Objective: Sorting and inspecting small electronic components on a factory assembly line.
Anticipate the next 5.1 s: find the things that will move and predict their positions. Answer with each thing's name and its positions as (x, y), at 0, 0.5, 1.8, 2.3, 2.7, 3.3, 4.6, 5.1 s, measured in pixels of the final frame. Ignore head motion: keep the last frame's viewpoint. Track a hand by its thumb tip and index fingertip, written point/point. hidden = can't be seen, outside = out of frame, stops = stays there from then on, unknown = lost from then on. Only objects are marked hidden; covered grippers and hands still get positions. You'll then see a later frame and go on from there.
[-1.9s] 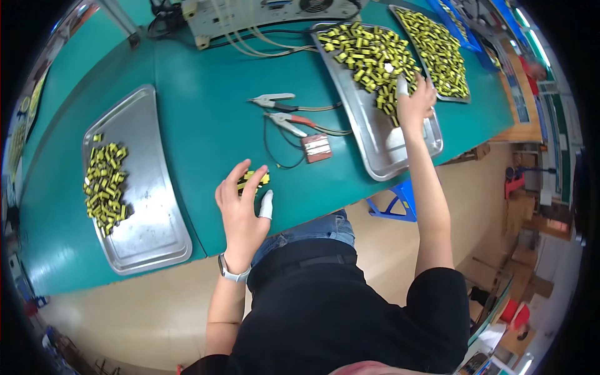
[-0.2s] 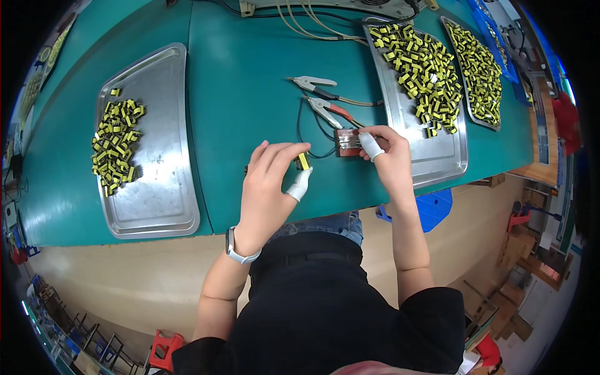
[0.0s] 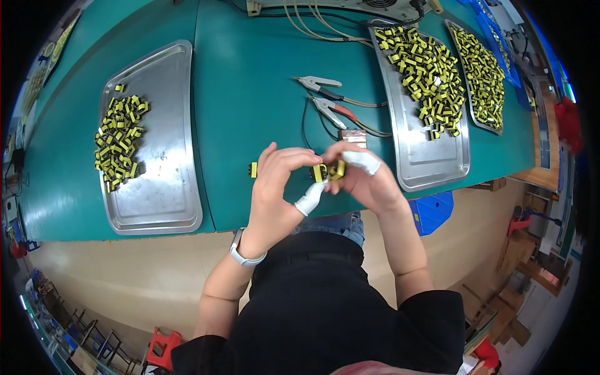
small yellow and black transformer: (337, 170) (378, 150) (382, 157) (330, 189) (331, 187) (370, 165) hidden hidden
small yellow and black transformer: (319, 173) (363, 143) (364, 145) (322, 176) (329, 176) (361, 157) hidden hidden
small yellow and black transformer: hidden (283, 171) (271, 170) (302, 182) (314, 179) (349, 153) hidden hidden
small yellow and black transformer: (253, 170) (253, 170) (253, 170) (253, 170) (253, 170) (253, 170) (297, 165) (281, 176)
left hand: (315, 183)/(313, 160) (277, 181)/(285, 158) (274, 177)/(272, 155) (306, 189)/(302, 173) (299, 189)/(312, 165) (279, 185)/(279, 157) (296, 174)/(298, 155) (295, 187)/(286, 159)
right hand: (345, 150)/(324, 152) (367, 152)/(359, 135) (367, 155)/(364, 136) (336, 160)/(320, 168) (302, 188)/(319, 174) (343, 165)/(345, 147) (393, 127)/(390, 109) (364, 157)/(358, 140)

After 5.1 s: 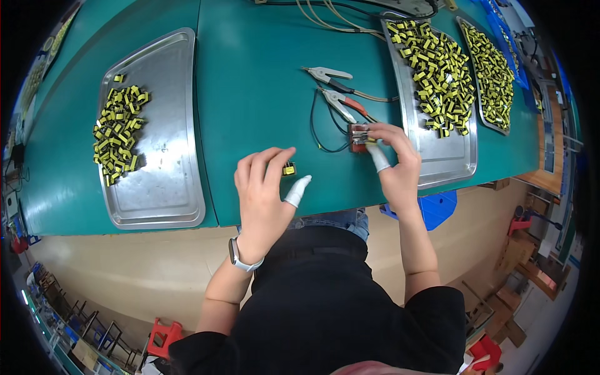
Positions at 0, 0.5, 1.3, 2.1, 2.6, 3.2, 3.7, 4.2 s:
small yellow and black transformer: (289, 170) (299, 168) (377, 139) hidden hidden hidden hidden hidden
small yellow and black transformer: (371, 140) (380, 145) (397, 154) hidden hidden hidden hidden hidden
left hand: (303, 181)/(295, 153) (304, 176)/(295, 152) (298, 175)/(293, 155) (98, 136)/(88, 121) (114, 130)/(110, 116) (151, 155)/(132, 129) (163, 166)/(139, 132) (147, 163)/(124, 125)
right hand: (374, 153)/(370, 135) (377, 156)/(370, 132) (383, 148)/(376, 130) (257, 105)/(258, 65) (135, 97)/(115, 104) (162, 118)/(143, 115) (199, 137)/(151, 122) (179, 129)/(146, 119)

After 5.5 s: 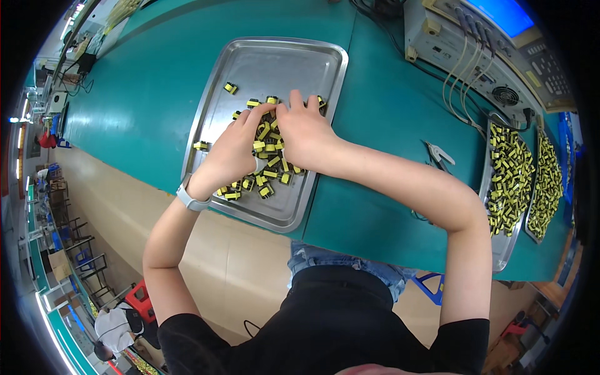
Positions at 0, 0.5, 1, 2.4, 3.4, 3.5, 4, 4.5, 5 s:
large handful of yellow transformers: (269, 136) (288, 129) (349, 139) (345, 153) (366, 177) stops
small handful of yellow transformers: hidden hidden hidden (295, 114) (280, 114) (283, 114) (278, 118) (266, 91) (395, 180)
left hand: (246, 154)/(272, 108) (258, 143)/(302, 103) (320, 146)/(365, 119) (303, 129)/(306, 111) (289, 124)/(292, 95) (291, 125)/(298, 99) (281, 132)/(289, 108) (275, 109)/(279, 92) (384, 186)/(408, 175)
right hand: (299, 144)/(288, 116) (311, 149)/(308, 115) (362, 155)/(353, 120) (343, 176)/(331, 145) (365, 239)/(377, 220) (366, 238)/(378, 221) (371, 238)/(381, 224) (373, 236)/(383, 222) (387, 238)/(400, 224)

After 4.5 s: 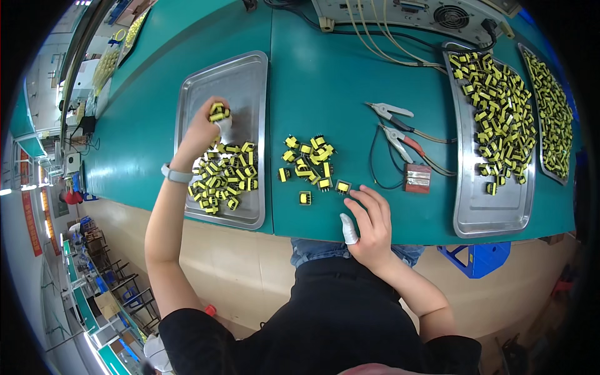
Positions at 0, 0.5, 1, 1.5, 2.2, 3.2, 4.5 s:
small handful of yellow transformers: (219, 112) (334, 154) (382, 199) (368, 192) hidden hidden hidden
small yellow and black transformer: hidden hidden hidden hidden (443, 187) hidden (405, 220)
small yellow and black transformer: hidden hidden hidden hidden (390, 219) (391, 203) (398, 207)
left hand: (232, 124)/(231, 109) (327, 163)/(344, 145) (371, 210)/(391, 201) (346, 208)/(374, 201) (377, 221)/(400, 216) (391, 215)/(392, 197) (379, 215)/(388, 201)
right hand: (346, 217)/(350, 201) (360, 216)/(367, 199) (396, 222)/(403, 202) (388, 206)/(389, 176) (439, 190)/(437, 170) (433, 177)/(436, 172) (400, 200)/(391, 198)

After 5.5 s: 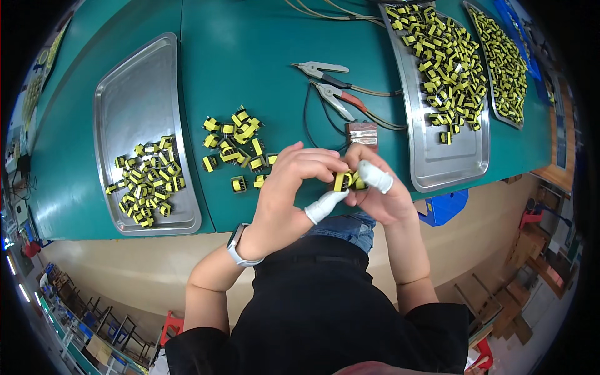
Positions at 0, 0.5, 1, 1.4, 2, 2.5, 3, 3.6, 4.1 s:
small yellow and black transformer: (360, 184) (402, 144) (380, 172) (345, 195) (391, 162) (442, 148) hidden hidden hidden
small yellow and black transformer: (355, 177) (396, 140) (372, 167) (352, 166) (387, 154) (442, 139) hidden hidden hidden
small yellow and black transformer: (341, 182) (377, 144) (364, 161) (339, 176) hidden hidden hidden hidden hidden
small yellow and black transformer: hidden (288, 169) (315, 182) (325, 182) (391, 144) (431, 122) hidden hidden hidden
small yellow and black transformer: hidden hidden hidden hidden hidden (309, 173) (309, 173) (332, 175) (379, 140)
small yellow and black transformer: hidden hidden hidden hidden hidden hidden (298, 167) (298, 167) (319, 168)
left hand: (336, 195)/(328, 175) (277, 196)/(303, 178) (312, 194)/(321, 169) (324, 191)/(330, 170) (287, 186)/(294, 161) (293, 187)/(306, 167) (266, 184)/(226, 156) (287, 182)/(299, 144) (306, 182)/(321, 162)
right hand: (367, 157)/(352, 157) (374, 135)/(378, 135) (375, 143)/(356, 148) (347, 174)/(336, 167) (379, 154)/(373, 137) (422, 128)/(433, 117) (410, 136)/(429, 118) (332, 181)/(332, 162) (382, 152)/(378, 133)

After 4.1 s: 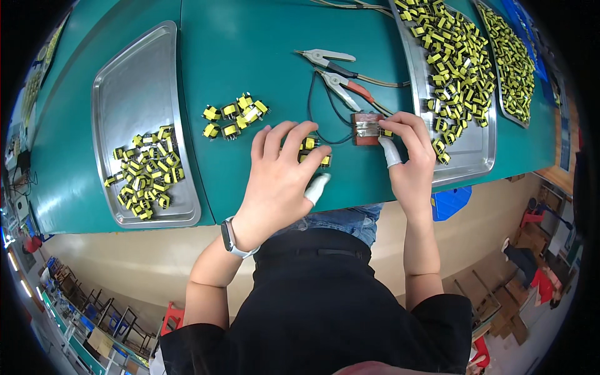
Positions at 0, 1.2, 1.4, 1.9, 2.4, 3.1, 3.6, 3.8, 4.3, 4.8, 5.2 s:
small yellow and black transformer: (385, 132) (387, 133) (390, 153) (361, 168) (410, 141) (367, 188) (404, 148) (398, 149) (359, 192) (406, 144) (392, 169)
small yellow and black transformer: (324, 160) hidden hidden (349, 167) (401, 137) (353, 187) (351, 188) (350, 188) (348, 189) (398, 134) (382, 163)
small yellow and black transformer: hidden (310, 145) (316, 136) (316, 136) (314, 142) (334, 165) (383, 130) (379, 130) (352, 156) hidden hidden
small yellow and black transformer: hidden hidden hidden hidden hidden hidden (294, 146) (297, 149) (336, 170) (359, 151) (374, 139)
small yellow and black transformer: hidden hidden hidden (292, 177) (292, 177) (292, 177) (292, 177) (292, 177) (296, 178) (300, 179) (309, 175)
left hand: (309, 174)/(326, 153) (312, 171)/(321, 158) (321, 174)/(325, 163) (330, 162)/(325, 146) (312, 155)/(311, 130) (335, 179)/(333, 156) (304, 168)/(293, 135) (303, 160)/(295, 135) (324, 190)/(328, 163) (287, 187)/(297, 168) (301, 184)/(305, 167)
right hand: (388, 145)/(385, 124) (394, 126)/(383, 125) (403, 135)/(381, 143) (342, 177)/(339, 154) (384, 123)/(387, 122) (357, 158)/(340, 154) (384, 140)/(381, 126) (384, 142)/(379, 127) (341, 163)/(334, 151) (380, 128)/(381, 121) (378, 133)/(372, 127)

